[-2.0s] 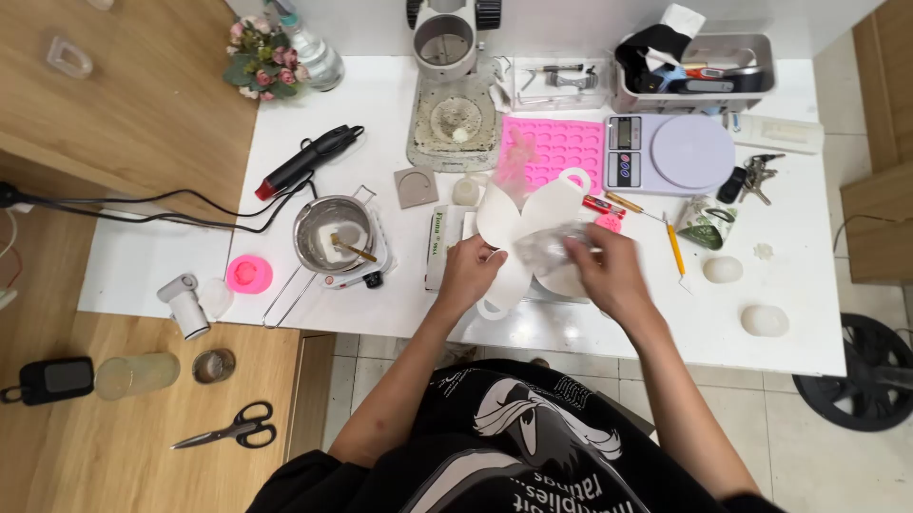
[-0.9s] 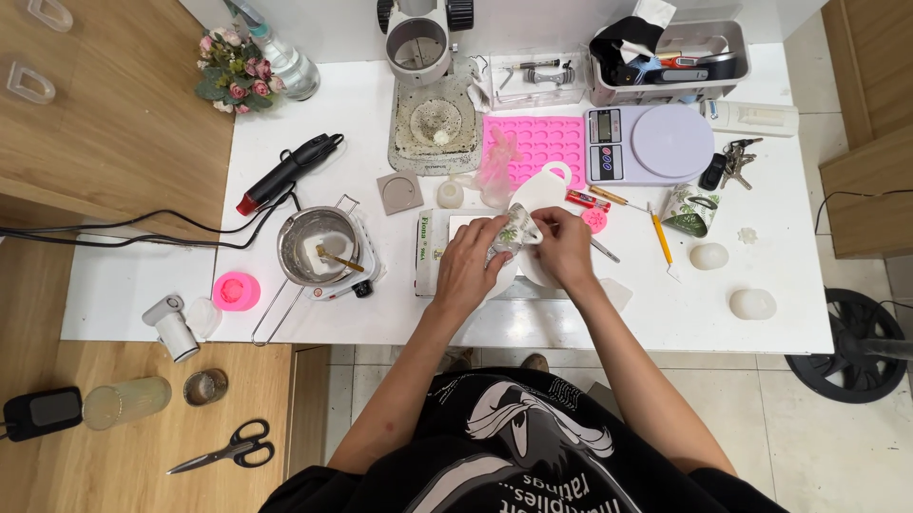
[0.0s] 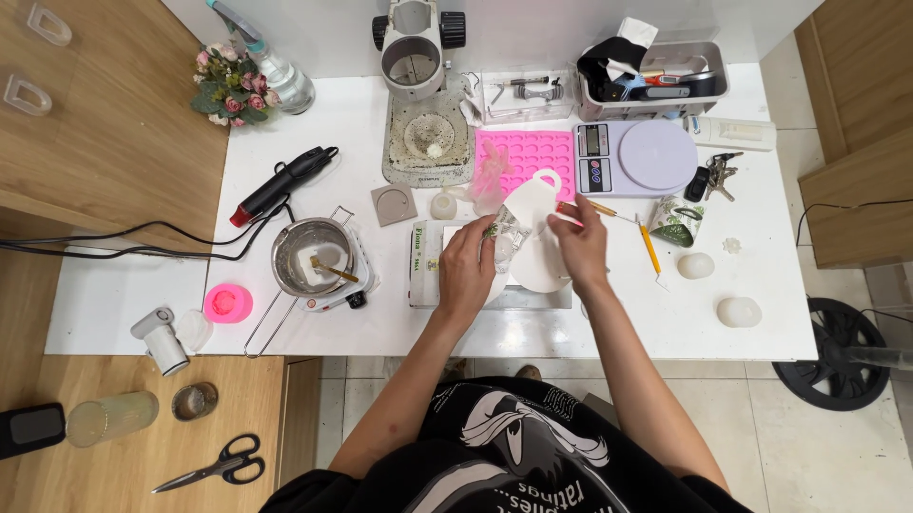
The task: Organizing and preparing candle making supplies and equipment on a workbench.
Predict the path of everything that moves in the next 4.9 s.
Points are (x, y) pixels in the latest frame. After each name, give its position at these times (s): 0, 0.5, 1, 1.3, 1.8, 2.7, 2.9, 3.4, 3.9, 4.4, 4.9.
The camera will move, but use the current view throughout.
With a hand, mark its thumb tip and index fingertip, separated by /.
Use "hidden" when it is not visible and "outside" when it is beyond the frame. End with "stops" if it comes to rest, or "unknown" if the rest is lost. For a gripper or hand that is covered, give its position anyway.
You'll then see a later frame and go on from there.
green and white paper gift box: (525, 239) (494, 249) (480, 252) (488, 257) (491, 262) (505, 249) (513, 251) (493, 258) (495, 263) (506, 257) (525, 252)
candle wrapped in clear plastic: (505, 245) (490, 248) (485, 262) (491, 266) (492, 263) hidden hidden hidden hidden hidden hidden
left hand: (491, 238)/(490, 218) (462, 217)/(464, 203) (461, 214)/(457, 204) (475, 219)/(484, 200) (477, 229)/(491, 201) (487, 230)/(489, 219) (494, 241)/(505, 229) (492, 232)/(496, 220) (499, 224)/(497, 224) (492, 228)/(488, 232) (507, 239)/(525, 207)
right hand: (552, 218)/(577, 193) (520, 231)/(515, 222) (498, 226)/(495, 212) (494, 218)/(500, 205) (496, 224)/(502, 217) (546, 273)/(558, 261) (542, 258)/(547, 243) (510, 249)/(510, 232) (515, 234)/(520, 230) (529, 229)/(527, 225) (589, 245)/(585, 229)

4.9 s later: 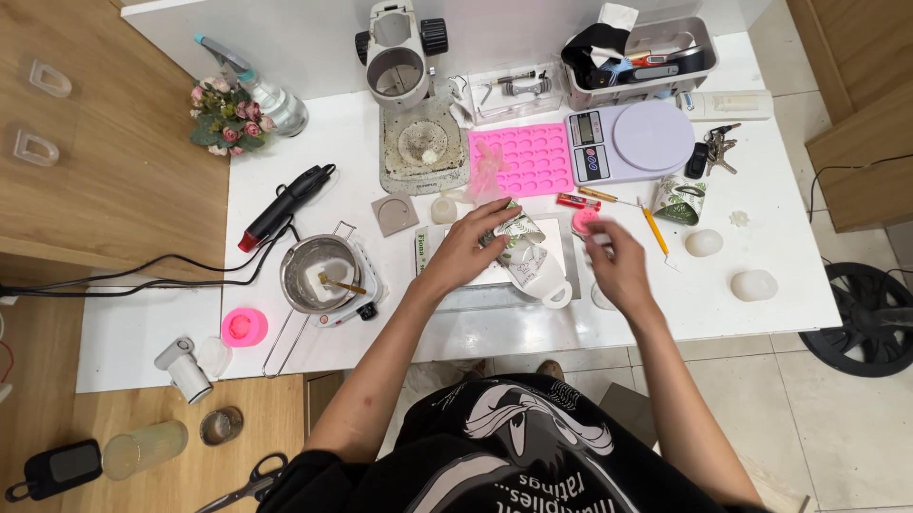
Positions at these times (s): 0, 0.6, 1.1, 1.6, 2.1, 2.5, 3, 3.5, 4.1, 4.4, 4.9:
green and white paper gift box: (524, 254) (521, 246) (518, 240) (515, 240) (515, 240) (515, 236) (516, 245) (516, 245) (513, 235) (506, 236) (325, 130)
left hand: (505, 242)/(520, 210) (508, 242)/(517, 209) (510, 243)/(515, 207) (509, 243)/(512, 208) (508, 245)/(511, 209) (501, 238)/(502, 205) (500, 245)/(506, 212) (498, 246)/(504, 213) (532, 265)/(492, 206) (518, 254)/(478, 207) (338, 142)/(298, 110)
right hand: (588, 241)/(583, 226) (538, 257)/(538, 245) (528, 234)/(538, 233) (531, 236)/(541, 239) (527, 235)/(539, 236) (524, 255)/(535, 226) (534, 244)/(530, 242) (533, 242)/(550, 235) (534, 247)/(540, 229) (549, 253)/(545, 232) (604, 265)/(599, 257)

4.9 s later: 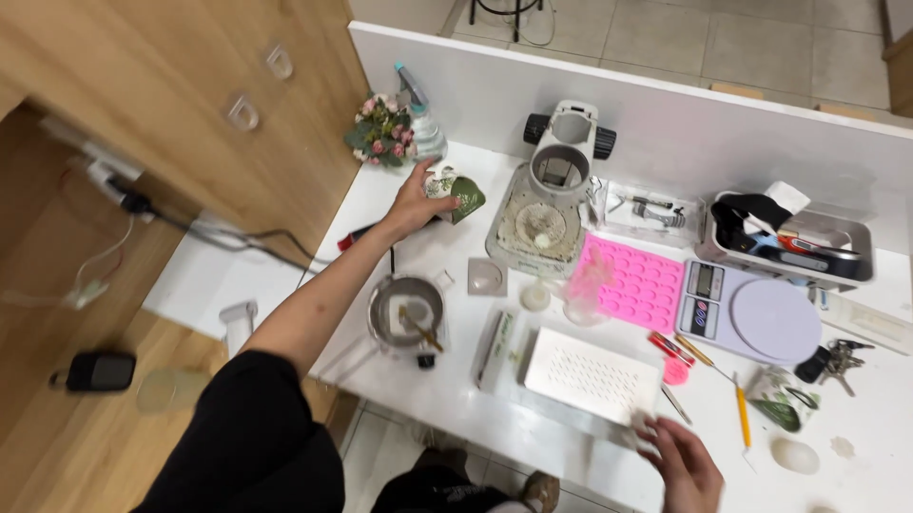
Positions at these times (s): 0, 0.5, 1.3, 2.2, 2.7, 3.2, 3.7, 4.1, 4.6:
green and white paper gift box: (454, 191) (478, 183) (472, 179) stops
steel melting pot with brush: (405, 312) (405, 312) (402, 315) (588, 155) (579, 141) (516, 153) stops
black heat gun plug and cord: (133, 201) (133, 201) (133, 201) (133, 201) (133, 201) (133, 201) (140, 201) (178, 216) (346, 159)
left hand: (460, 205)/(437, 162) (479, 207)/(457, 149) (375, 369)/(348, 375) (521, 203)/(489, 194) (518, 203)/(500, 142) (289, 256)/(303, 261) (132, 166)/(166, 176) (153, 167)/(184, 176) (151, 168)/(183, 177)
right hand: (664, 437)/(660, 424) (617, 490)/(617, 488) (574, 413)/(574, 404) (642, 493)/(643, 485) (629, 440)/(632, 429) unknown

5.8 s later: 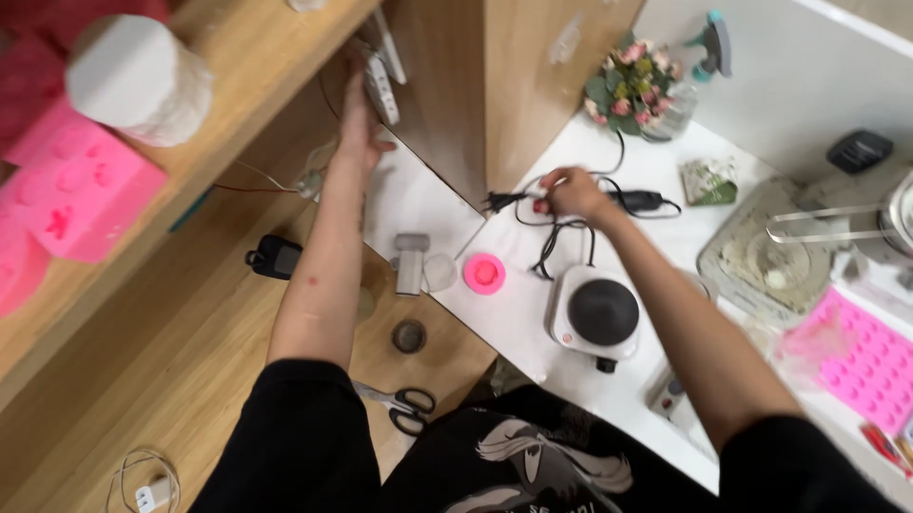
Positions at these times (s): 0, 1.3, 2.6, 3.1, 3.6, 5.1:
round pink silicone mold: (484, 272) (497, 272) (237, 8) outside outside hidden
white round silicone mold: (439, 271) (439, 271) (439, 271) (439, 271) (439, 271) (659, 495)
left hand: (358, 71)/(372, 81) (498, 297)/(497, 253) (241, 71)/outside (225, 31)/outside unknown
right hand: (552, 196)/(544, 193) (590, 345)/(578, 340) outside outside (414, 202)/(420, 187) outside

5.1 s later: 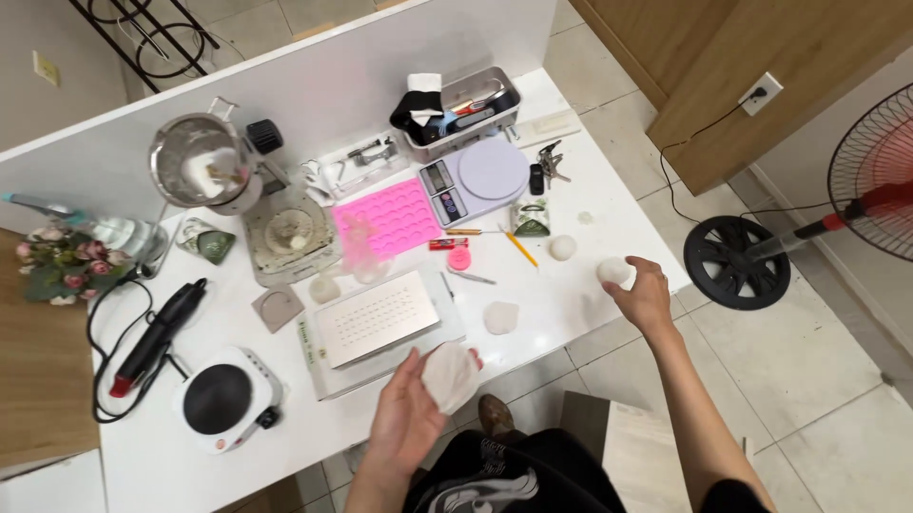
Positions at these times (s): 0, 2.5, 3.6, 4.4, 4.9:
white round silicone mold: (451, 376) hidden (324, 455) outside outside
flat translucent silicone mold piece: (501, 316) (501, 316) (501, 316) (402, 378) outside
oblong white wax candle: (615, 272) (271, 218) stops
right hand: (599, 287)/(626, 259) (466, 202)/(457, 186) (418, 317)/(417, 288) (406, 401)/(393, 353) outside

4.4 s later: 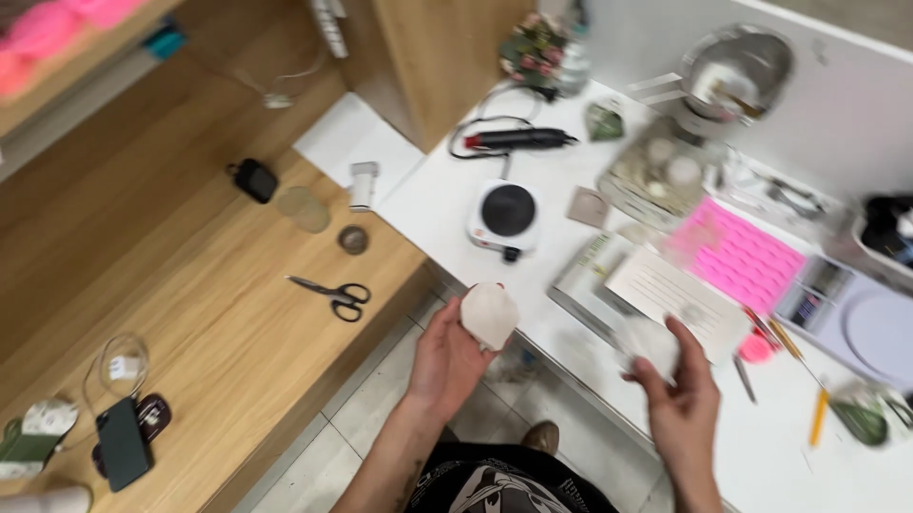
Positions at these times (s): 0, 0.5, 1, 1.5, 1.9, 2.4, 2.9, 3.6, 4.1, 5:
white round silicone mold: (488, 315) (143, 311) outside outside outside outside hidden hidden hidden hidden
flat translucent silicone mold piece: (646, 346) (201, 300) outside outside hidden hidden hidden hidden hidden hidden
left hand: (450, 297)/(486, 283) (140, 325)/(166, 298) outside outside outside outside outside (407, 236)/(408, 241) (414, 261)/(410, 263) (472, 298)/(464, 293)
right hand: (636, 362)/(667, 327) (179, 351)/(132, 324) outside outside (31, 264)/(10, 246) unknown

